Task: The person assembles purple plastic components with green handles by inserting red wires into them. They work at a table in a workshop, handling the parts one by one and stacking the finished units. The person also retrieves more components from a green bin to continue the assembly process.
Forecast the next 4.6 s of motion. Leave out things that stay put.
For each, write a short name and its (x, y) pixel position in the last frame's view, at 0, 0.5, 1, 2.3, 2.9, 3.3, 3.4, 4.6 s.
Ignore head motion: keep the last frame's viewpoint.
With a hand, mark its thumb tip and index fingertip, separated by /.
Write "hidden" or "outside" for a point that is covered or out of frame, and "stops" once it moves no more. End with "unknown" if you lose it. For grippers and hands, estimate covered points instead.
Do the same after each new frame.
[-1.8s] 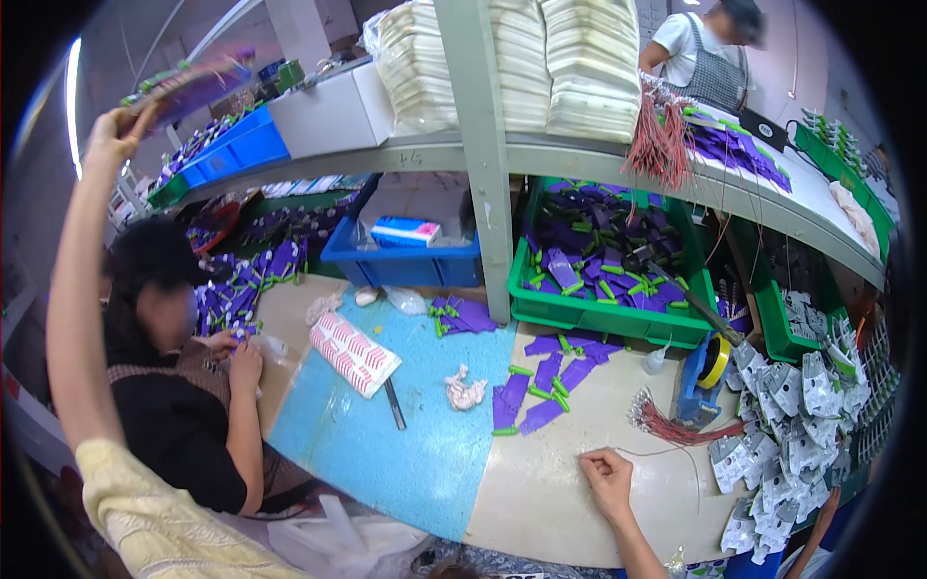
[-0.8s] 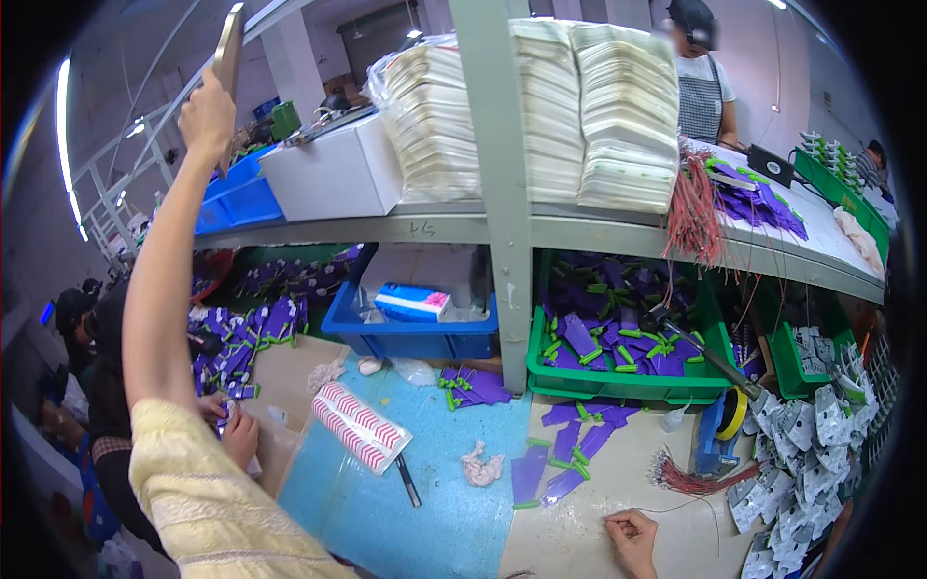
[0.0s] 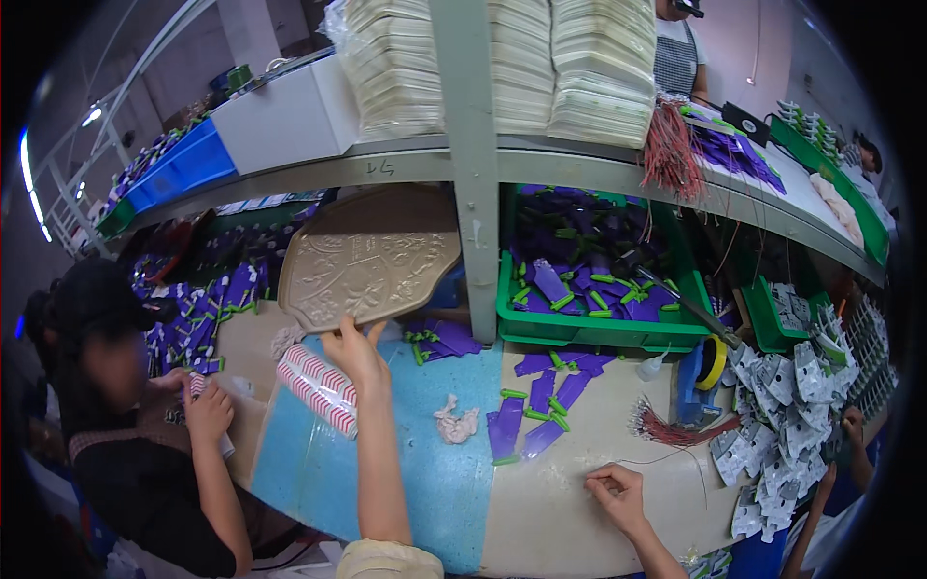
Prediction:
crumpled white tissue: (456, 421) (456, 421) (456, 421) (456, 421) (426, 381) stops
loose handful of purple and green parts: hidden hidden hidden (537, 385) (541, 395) (553, 400) stops
left hand: (343, 315)/(335, 305) (534, 320)/(528, 311) (566, 301)/(533, 264) (557, 431)/(526, 384) (439, 406)/(441, 388) (450, 415)/(438, 392) (462, 423)/(448, 402) (477, 411)/(458, 405)
right hand: (585, 482)/(586, 479) (553, 217)/(574, 198) (527, 224)/(541, 209) (534, 416)/(532, 368) (499, 374)/(496, 362) (489, 369)/(491, 363) (490, 367)/(490, 360) (547, 398)/(557, 384)

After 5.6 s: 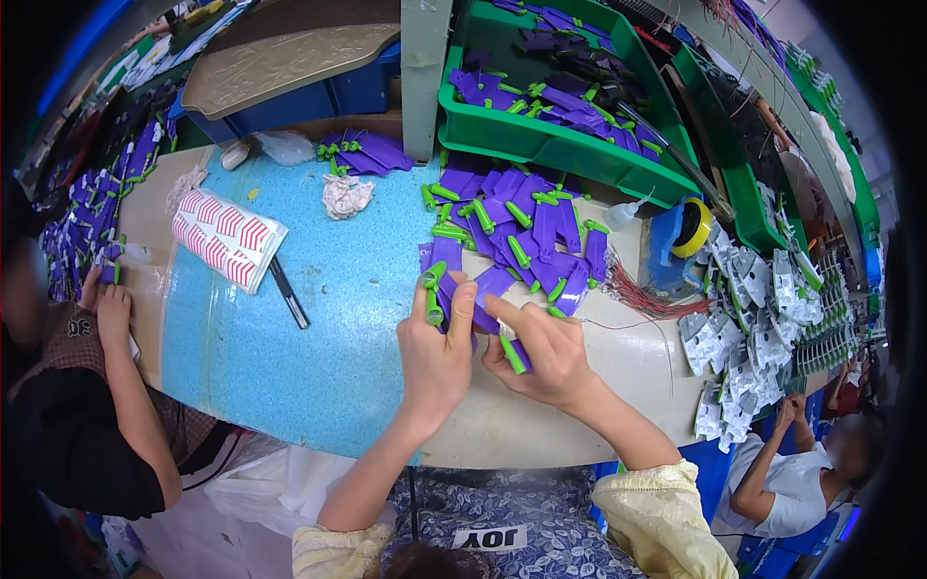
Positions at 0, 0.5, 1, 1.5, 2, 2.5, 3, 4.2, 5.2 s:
large stack of purple and green parts: (442, 297) (450, 239) (409, 285) (452, 311) (397, 346) (449, 299) (413, 334) (486, 303) (495, 232)
small stack of purple and green parts: (510, 347) (574, 288) (492, 303) (495, 349) (475, 267) (556, 302) (490, 319) (569, 220) (558, 251)
left hand: (471, 281)/(461, 279) (448, 248)/(429, 235) (433, 267)/(421, 245) (468, 289)/(458, 280) (413, 308)/(424, 313) (471, 291)/(450, 296) (440, 315)/(440, 299) (500, 291)/(500, 274) (493, 256)/(498, 227)
right hand: (491, 340)/(491, 294) (554, 296)/(558, 291) (452, 345)/(478, 314) (496, 355)/(487, 308) (452, 301)/(481, 290) (531, 317)/(533, 287) (464, 342)/(470, 351) (557, 222)/(574, 231) (546, 269)/(568, 259)

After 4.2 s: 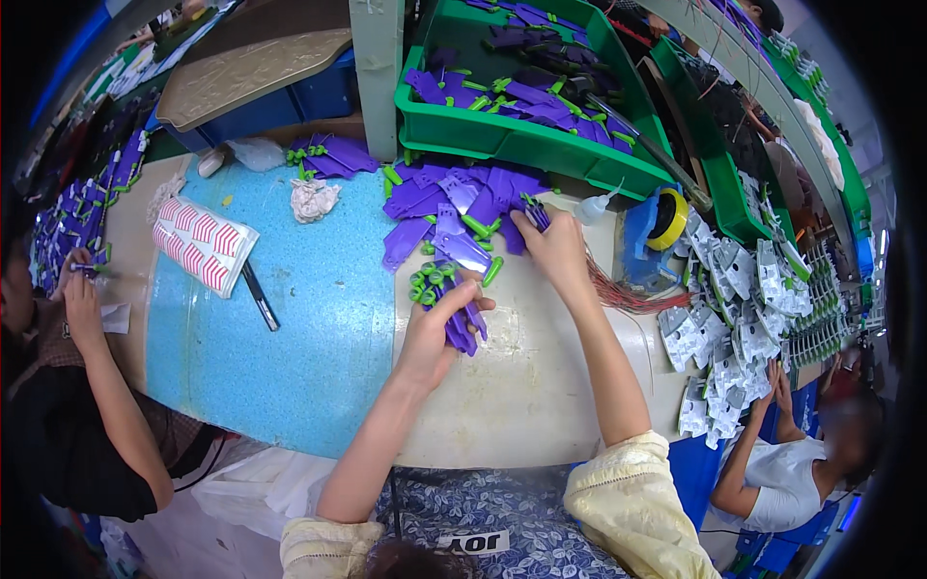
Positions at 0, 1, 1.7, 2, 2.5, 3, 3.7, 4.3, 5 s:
large stack of purple and green parts: (448, 303) (457, 231) (473, 304) (473, 307) (495, 286) (391, 274) (405, 355) (415, 337) (502, 341)
small stack of purple and green parts: (535, 216) (525, 248) (536, 325) (538, 330) (583, 264) (518, 273) (495, 363) (544, 354) (555, 419)
left hand: (461, 289)/(462, 273) (454, 254)/(459, 225) (498, 295)/(505, 282) (505, 297)/(505, 280) (485, 301)/(492, 274) (435, 284)/(421, 282) (431, 347)/(431, 317) (413, 355)/(408, 333) (543, 373)/(534, 332)
right hand: (522, 219)/(540, 227) (512, 266)/(535, 255) (506, 349)/(520, 324) (510, 354)/(520, 310) (560, 276)/(572, 258) (480, 287)/(495, 291) (464, 395)/(456, 355) (498, 366)/(501, 341) (540, 405)/(550, 369)

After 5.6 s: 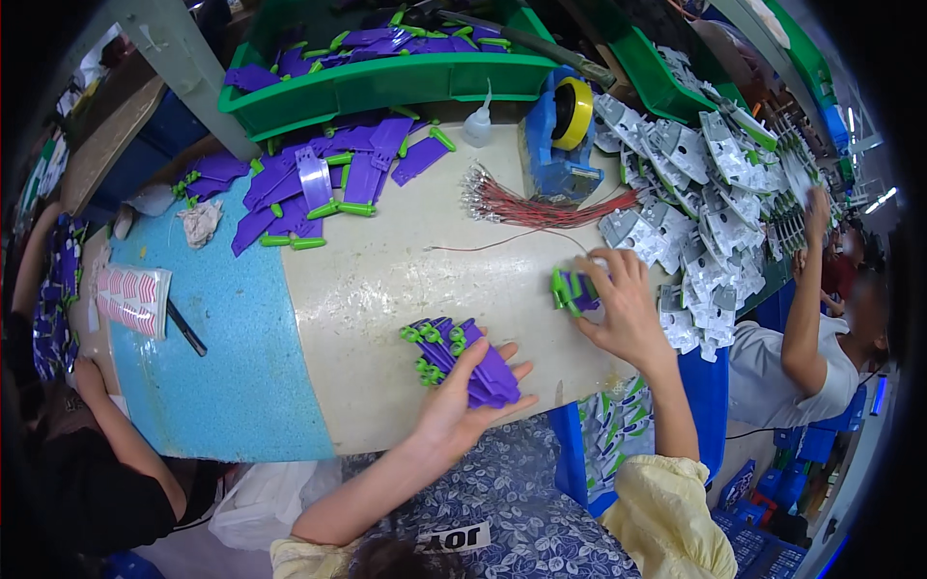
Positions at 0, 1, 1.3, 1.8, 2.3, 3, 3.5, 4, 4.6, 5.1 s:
small stack of purple and green parts: (575, 289) (587, 260) stops
purple part with green tip: hidden (476, 255) (458, 257) (453, 251) (451, 238) (475, 229) (467, 228) (462, 227) (467, 228) (442, 210)
thin red wire with LED: (521, 234) hidden hidden hidden (488, 241) (527, 238) (527, 238) (517, 234) (490, 225) (498, 231)
left hand: (485, 340)/(491, 332) (467, 284)/(479, 256) (463, 287)/(460, 228) (463, 288)/(454, 227) (458, 283)/(448, 248) (457, 289)/(441, 265) (459, 279)/(468, 202) (457, 278)/(446, 250) (455, 278)/(461, 228) (473, 292)/(474, 257)
right hand: (582, 307)/(579, 265) (597, 282)/(601, 269) (464, 268)/(466, 261) (465, 259)/(465, 253) (473, 255)/(470, 251) (592, 155)/(590, 179) (494, 271)/(480, 262) (474, 262)/(462, 246) (496, 226)/(503, 210) (500, 197)/(504, 202)

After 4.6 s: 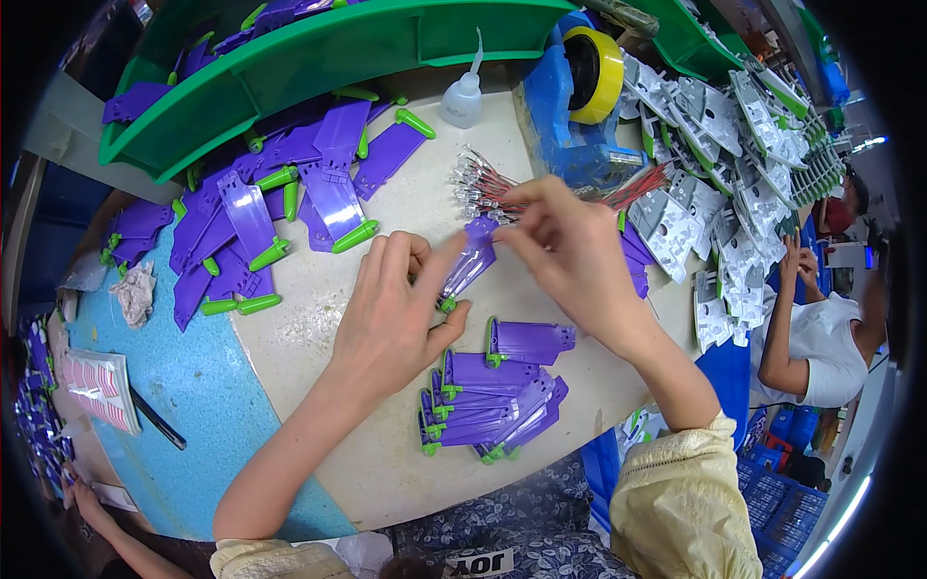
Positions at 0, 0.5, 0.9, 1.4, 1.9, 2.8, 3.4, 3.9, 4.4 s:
purple part with green tip: (469, 261) (424, 230) stops
purple part with green tip: (529, 342) (529, 342) (462, 307) (464, 289) (456, 299) (452, 297) (445, 295) (442, 295) (455, 270)
thin red wire with LED: (495, 240) (513, 256) (513, 256) (513, 256) hidden hidden hidden hidden hidden
thin red wire with LED: hidden hidden (522, 210) (519, 204) (488, 260) (481, 315) (484, 336) (478, 301) (472, 266)
left hand: (453, 308)/(453, 246) (482, 328)/(478, 287) (437, 340)/(439, 316) (440, 318)/(434, 281) (465, 277)/(457, 249) (443, 322)/(439, 277) (453, 327)/(441, 272) (452, 327)/(436, 273) (448, 328)/(427, 308)
right hand: (500, 235)/(507, 211) (498, 193)/(503, 198) (512, 190)/(516, 187) (515, 199)/(520, 189) (491, 271)/(493, 257) (485, 298)/(481, 287) (457, 293)/(458, 283) (462, 312)/(452, 300) (471, 292)/(471, 286)

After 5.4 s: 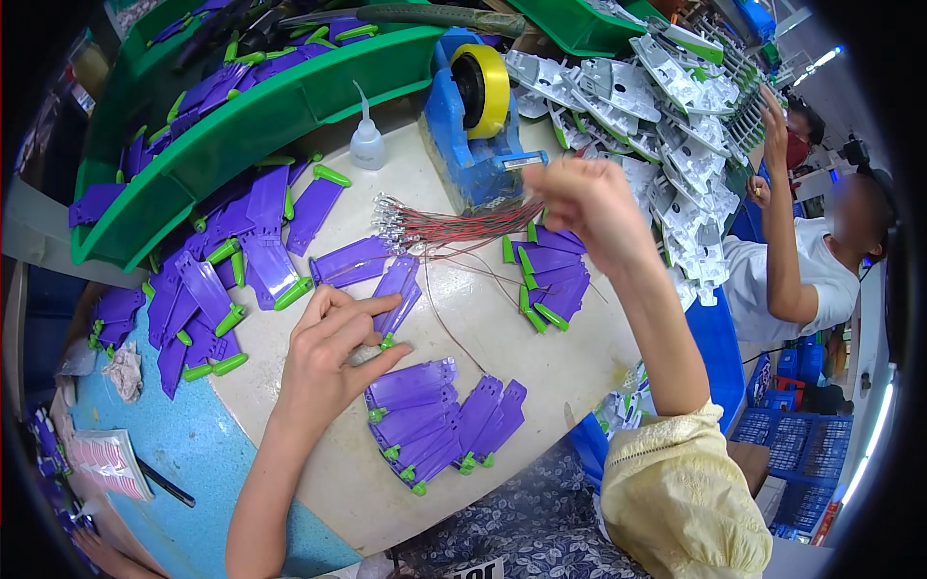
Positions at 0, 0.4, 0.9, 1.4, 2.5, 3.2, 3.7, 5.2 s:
purple part with green tip: (395, 295) (384, 304) (378, 312) (354, 294) stops
purple part with green tip: (413, 384) (413, 384) (413, 384) (412, 382) (398, 334) (397, 324) (403, 317) (388, 328)
thin red wire with LED: hidden hidden hidden hidden (393, 341) (402, 320) (459, 350) hidden
left hand: (399, 352)/(375, 341) (402, 344)/(375, 264) (402, 344)/(370, 284) (376, 405)/(379, 378) (407, 362)/(366, 309) (403, 363)/(374, 324) (404, 370)/(376, 354) (404, 359)/(375, 300)
right hand: (528, 163)/(532, 190) (420, 335)/(399, 325) (408, 281)/(410, 276) (489, 372)/(472, 367) (404, 347)/(392, 336) (421, 321)/(418, 317) (426, 287)/(430, 283) (400, 318)/(412, 319)

